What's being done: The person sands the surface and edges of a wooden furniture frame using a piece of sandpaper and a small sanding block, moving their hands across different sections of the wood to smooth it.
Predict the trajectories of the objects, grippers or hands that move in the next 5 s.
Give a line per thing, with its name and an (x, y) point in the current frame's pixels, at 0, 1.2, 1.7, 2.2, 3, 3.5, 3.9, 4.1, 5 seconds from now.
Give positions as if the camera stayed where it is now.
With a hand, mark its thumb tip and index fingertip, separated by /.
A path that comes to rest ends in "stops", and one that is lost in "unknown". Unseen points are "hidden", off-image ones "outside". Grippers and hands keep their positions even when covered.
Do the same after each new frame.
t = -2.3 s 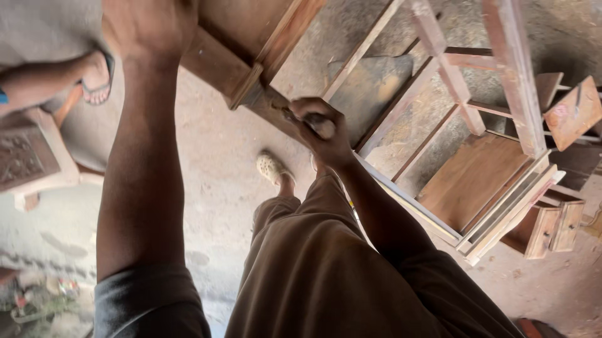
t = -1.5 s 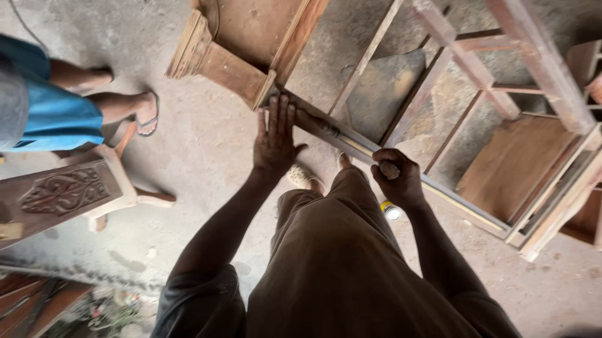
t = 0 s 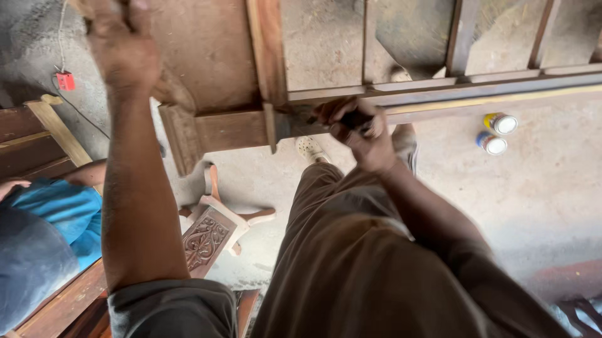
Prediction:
scraper with dark wooden handle: (348, 119) (334, 115) (333, 126) (339, 98) (330, 110) (318, 107) (325, 99) (328, 89) (341, 83)
right hand: (337, 130)/(333, 121) (312, 119)/(314, 114) (314, 117)/(317, 112) (316, 105)/(315, 96) (309, 109)/(313, 101) (301, 111)/(308, 87) (307, 101)/(310, 84) (308, 93)/(310, 81) (313, 93)/(314, 86)

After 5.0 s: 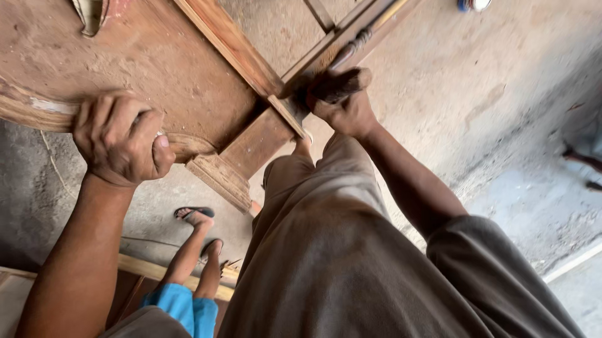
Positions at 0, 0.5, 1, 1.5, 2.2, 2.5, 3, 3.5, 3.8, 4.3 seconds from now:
scraper with dark wooden handle: (337, 86) (335, 102) (335, 92) (327, 90) (348, 103) (339, 109) (346, 110) (335, 111) (342, 112) (345, 104)
left hand: (165, 134)/(156, 121) (159, 132)/(154, 113) (162, 133)/(157, 114) (164, 127)/(158, 109) (161, 131)/(158, 105) (165, 132)/(161, 108) (168, 129)/(162, 104) stops
right hand: (316, 114)/(312, 105) (310, 120)/(306, 112) (306, 120)/(305, 114) (302, 118)/(301, 110) (315, 127)/(319, 121) (318, 121)/(320, 112) (319, 126)/(317, 120) (317, 127)/(315, 122) (315, 117)/(319, 116) (313, 118)/(317, 110)

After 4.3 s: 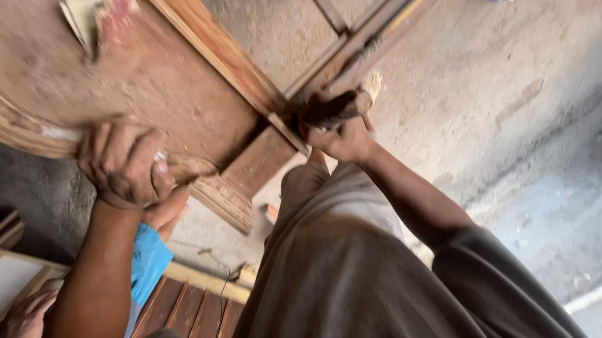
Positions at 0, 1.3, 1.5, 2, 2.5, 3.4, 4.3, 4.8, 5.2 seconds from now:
scraper with dark wooden handle: (334, 110) (393, 121) (392, 115) hidden (365, 67) (294, 111) (110, 233) (113, 137) (83, 58)
folded red and beige sandpaper: (99, 24) (99, 24) (99, 24) (99, 24) hidden hidden (133, 76) (178, 2) (349, 34)
left hand: (160, 154)/(157, 131) (254, 130)/(226, 89) (281, 133)/(248, 95) (280, 154)/(252, 132) (252, 199)/(228, 159) (241, 162)/(222, 136) (155, 173)/(150, 155) (158, 91)/(103, 53) (151, 47)/(108, 14)
right hand: (303, 128)/(306, 119) (369, 130)/(368, 123) (360, 127)/(361, 118) outside (352, 82)/(342, 73) (289, 127)/(275, 115) (173, 108)/(120, 75) (187, 41)/(169, 34) (353, 49)/(347, 43)

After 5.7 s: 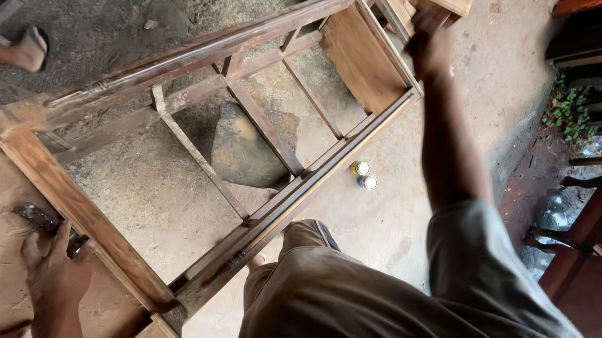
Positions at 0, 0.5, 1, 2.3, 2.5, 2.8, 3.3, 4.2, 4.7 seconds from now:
scraper with dark wooden handle: (52, 226) (37, 258) stops
folded red and beige sandpaper: (420, 33) (305, 145) (219, 274) (205, 272) (195, 261) (198, 254) (183, 273) (164, 276) (174, 282)
left hand: (90, 248)/(63, 230) (11, 273)/outside outside outside outside outside outside unknown
right hand: (425, 24)/(413, 25) (315, 133)/(296, 129) (216, 287)/(207, 266) (201, 279)/(191, 262) (207, 266)/(212, 272) (200, 276)/(198, 260) (176, 318)/(180, 267) (157, 334)/(160, 277) outside/(164, 278)

